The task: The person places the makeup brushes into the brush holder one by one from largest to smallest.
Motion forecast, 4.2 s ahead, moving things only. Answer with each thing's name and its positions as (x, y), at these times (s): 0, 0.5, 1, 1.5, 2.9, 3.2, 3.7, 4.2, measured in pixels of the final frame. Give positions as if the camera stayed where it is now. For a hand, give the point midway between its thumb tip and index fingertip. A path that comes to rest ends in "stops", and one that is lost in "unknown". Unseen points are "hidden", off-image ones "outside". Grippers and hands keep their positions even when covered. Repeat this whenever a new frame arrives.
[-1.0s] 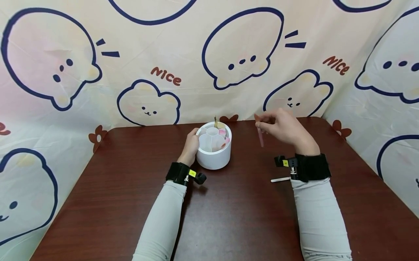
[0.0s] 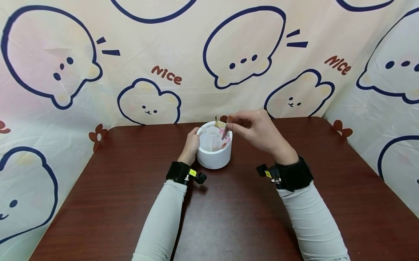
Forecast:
pink makeup brush with brown bristles: (226, 129) (222, 139) (221, 145) stops
small white makeup brush: (280, 180) (280, 180) (280, 180) (280, 180) (284, 177) (275, 165) (233, 133) hidden
right hand: (234, 125) (227, 131) (227, 133) (248, 122) (285, 173) (276, 162) (240, 132) unknown

